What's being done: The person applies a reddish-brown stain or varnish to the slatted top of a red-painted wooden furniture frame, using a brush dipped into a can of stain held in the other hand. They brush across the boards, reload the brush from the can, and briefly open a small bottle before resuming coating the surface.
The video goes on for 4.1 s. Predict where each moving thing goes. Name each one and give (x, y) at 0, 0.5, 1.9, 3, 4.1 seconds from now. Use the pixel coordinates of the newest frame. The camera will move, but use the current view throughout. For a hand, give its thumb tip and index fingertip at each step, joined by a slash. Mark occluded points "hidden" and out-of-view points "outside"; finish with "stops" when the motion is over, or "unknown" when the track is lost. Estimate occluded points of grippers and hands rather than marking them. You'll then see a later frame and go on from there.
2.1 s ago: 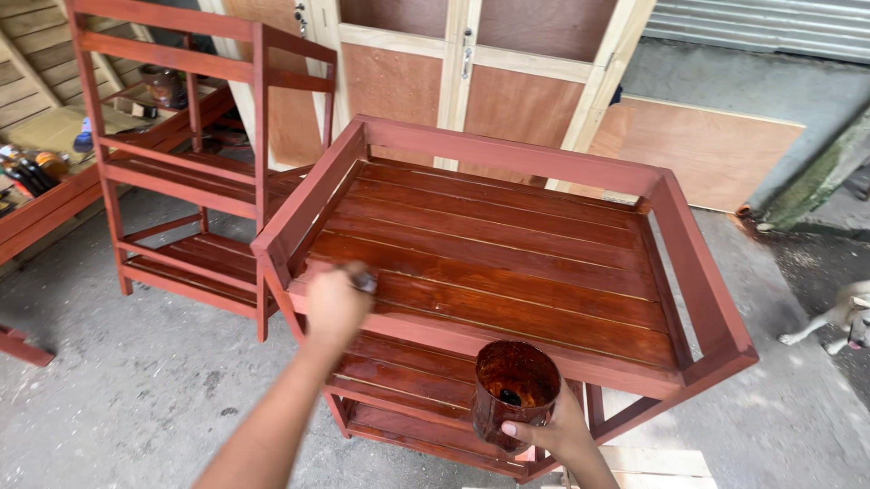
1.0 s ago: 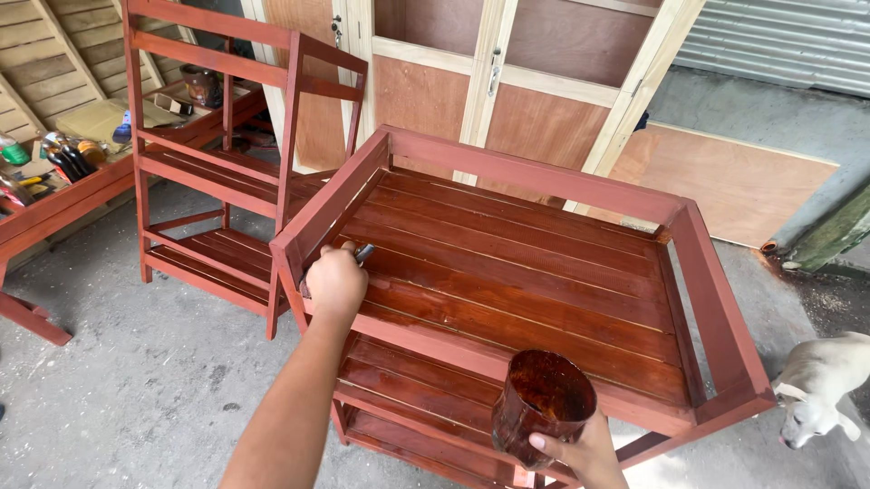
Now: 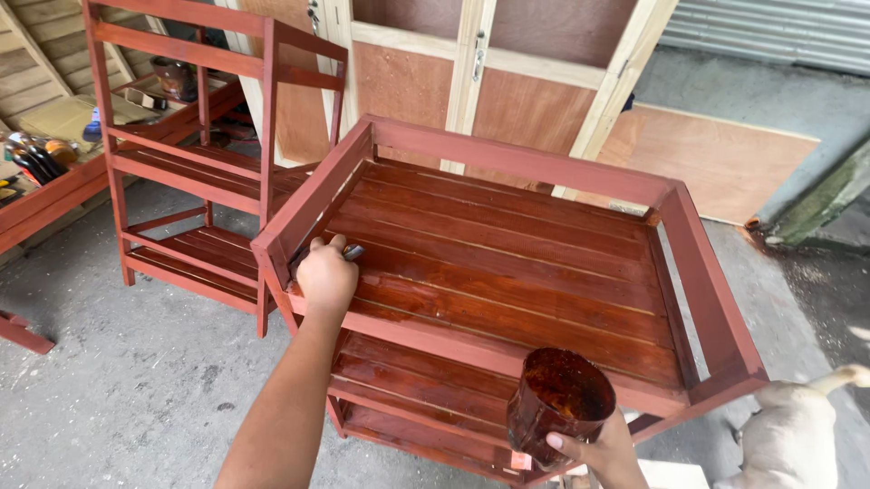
paintbrush with yellow and black handle: (347, 255) (521, 309) (546, 275) (584, 295) (470, 241)
reddish-brown can of stain: (560, 405) (565, 404) (623, 420) (642, 456) (591, 398)
left hand: (346, 259)/(346, 249) (520, 311)/(521, 304) (551, 282)/(544, 275) (576, 300)/(585, 288) (472, 232)/(465, 232)
right hand: (550, 436)/(563, 377) (560, 436)/(577, 379) (615, 450)/(635, 391) (631, 485)/(657, 428) (579, 420)/(609, 376)

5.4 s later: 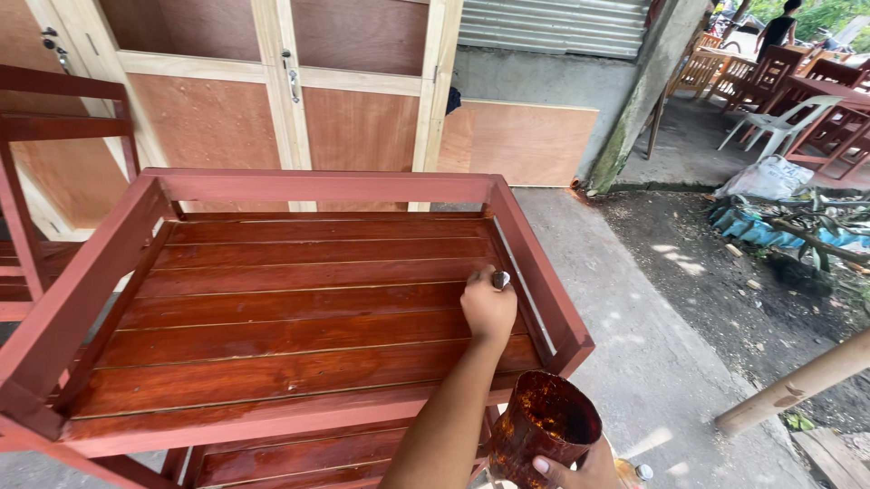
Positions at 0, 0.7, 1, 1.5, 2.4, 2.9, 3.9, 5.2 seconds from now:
paintbrush with yellow and black handle: (498, 280) (416, 259) (313, 259) (204, 248) (174, 318) outside (120, 332) (161, 233)
reddish-brown can of stain: (544, 428) (511, 403) (477, 393) (456, 396) (382, 377) (319, 392) (293, 382) (291, 379)
left hand: (499, 280)/(495, 276) (422, 252)/(411, 251) (320, 253)/(306, 252) (205, 260)/(207, 244) (195, 313)/(173, 308) outside (123, 347)/(137, 328) (176, 231)/(167, 231)
right hand: (539, 458)/(556, 402) (507, 435)/(525, 377) (470, 421)/(492, 365) (450, 426)/(472, 366) (382, 408)/(393, 343) (320, 429)/(325, 356) (272, 420)/(311, 348) (263, 412)/(319, 351)

